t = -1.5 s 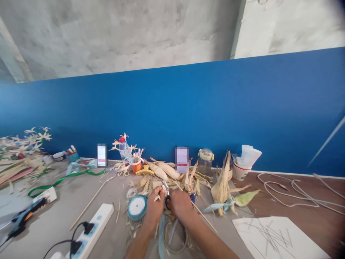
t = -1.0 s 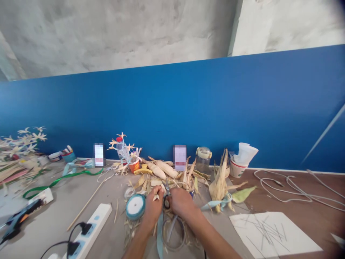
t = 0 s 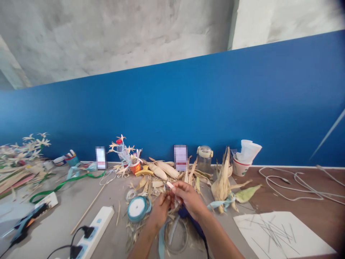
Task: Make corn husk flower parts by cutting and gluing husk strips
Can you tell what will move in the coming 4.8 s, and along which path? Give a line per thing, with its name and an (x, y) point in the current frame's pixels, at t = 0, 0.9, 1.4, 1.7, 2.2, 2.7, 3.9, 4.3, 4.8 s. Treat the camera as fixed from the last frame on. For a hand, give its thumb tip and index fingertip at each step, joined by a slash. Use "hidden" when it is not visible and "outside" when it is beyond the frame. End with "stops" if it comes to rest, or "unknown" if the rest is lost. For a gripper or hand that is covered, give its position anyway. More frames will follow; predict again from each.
small pale corn husk strip: (170, 186) (171, 194) (171, 194) (170, 194) stops
left hand: (172, 195)/(173, 203) (166, 192)/(166, 191) (163, 191)/(166, 192) (162, 189)/(163, 192) (165, 193)/(166, 192) (168, 200)/(168, 197) (166, 199)/(165, 197) stops
right hand: (172, 188)/(173, 192) (175, 191)/(177, 196) (174, 189)/(176, 196) (174, 190)/(176, 196) (173, 190)/(174, 196) (176, 192)/(175, 197) (172, 195)/(172, 198) (174, 195)/(174, 200) (174, 192)/(174, 196)

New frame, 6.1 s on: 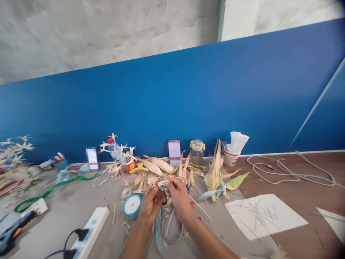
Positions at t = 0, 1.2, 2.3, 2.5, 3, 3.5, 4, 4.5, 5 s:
black-handled scissors: (165, 195) (165, 195) (165, 195) (165, 195) (161, 192) (162, 193) (158, 196) (160, 194) (162, 205)
small pale corn husk strip: (163, 184) (160, 187) (156, 186) (155, 186) (154, 186) (153, 186) stops
right hand: (166, 181)/(165, 186) (162, 187)/(162, 190) (171, 185)/(168, 186) (168, 192)/(168, 189) (165, 197)/(167, 191) (171, 196)/(169, 191) (163, 197)/(161, 193) (163, 200)/(160, 192) (166, 213)/(162, 206)

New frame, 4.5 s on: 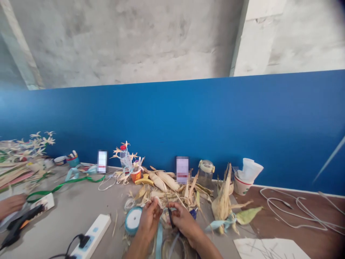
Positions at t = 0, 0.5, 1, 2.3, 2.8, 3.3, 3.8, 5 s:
black-handled scissors: (170, 213) (169, 224) (169, 225) (168, 223) (169, 223) (175, 223) (184, 218) (181, 217)
left hand: (159, 198)/(154, 205) (159, 198)/(154, 205) (161, 200)/(156, 205) (160, 199)/(157, 208) (161, 199)/(157, 208) (159, 197)/(155, 206) (162, 199)/(158, 203) (166, 202)/(161, 203)
right hand: (168, 219)/(166, 210) (170, 235)/(165, 226) (171, 237)/(165, 228) (169, 238)/(164, 230) (170, 237)/(165, 231) (171, 224)/(169, 226) (177, 217)/(176, 211) (176, 222)/(176, 210)

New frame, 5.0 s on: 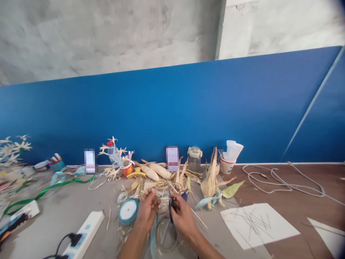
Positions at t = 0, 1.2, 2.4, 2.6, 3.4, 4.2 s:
black-handled scissors: (171, 201) (164, 209) (169, 214) stops
right hand: (168, 206)/(167, 196) (166, 216)/(161, 208) (167, 219)/(168, 221) (170, 220)/(169, 222) stops

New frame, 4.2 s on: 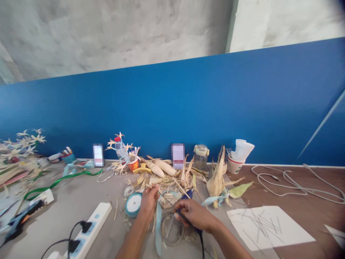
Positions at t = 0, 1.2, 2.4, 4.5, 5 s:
right hand: (176, 217)/(176, 217) (181, 217)/(180, 219) (183, 222)/(180, 221) (176, 214)/(177, 214) (172, 216)/(172, 217)

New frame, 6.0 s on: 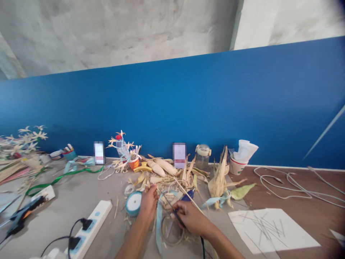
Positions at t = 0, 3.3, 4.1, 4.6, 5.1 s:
black-handled scissors: (173, 209) (168, 217) stops
small pale corn husk strip: (155, 186) (161, 187) (165, 186) (169, 188) (166, 191)
left hand: (159, 187)/(155, 188) (162, 184)/(159, 195) (161, 184)/(166, 187) (166, 188)/(167, 185) (169, 193)/(166, 194)
right hand: (172, 216)/(173, 216) (180, 177)/(180, 186) (176, 188)/(174, 191) (178, 189)/(174, 192) (181, 191)/(177, 195)

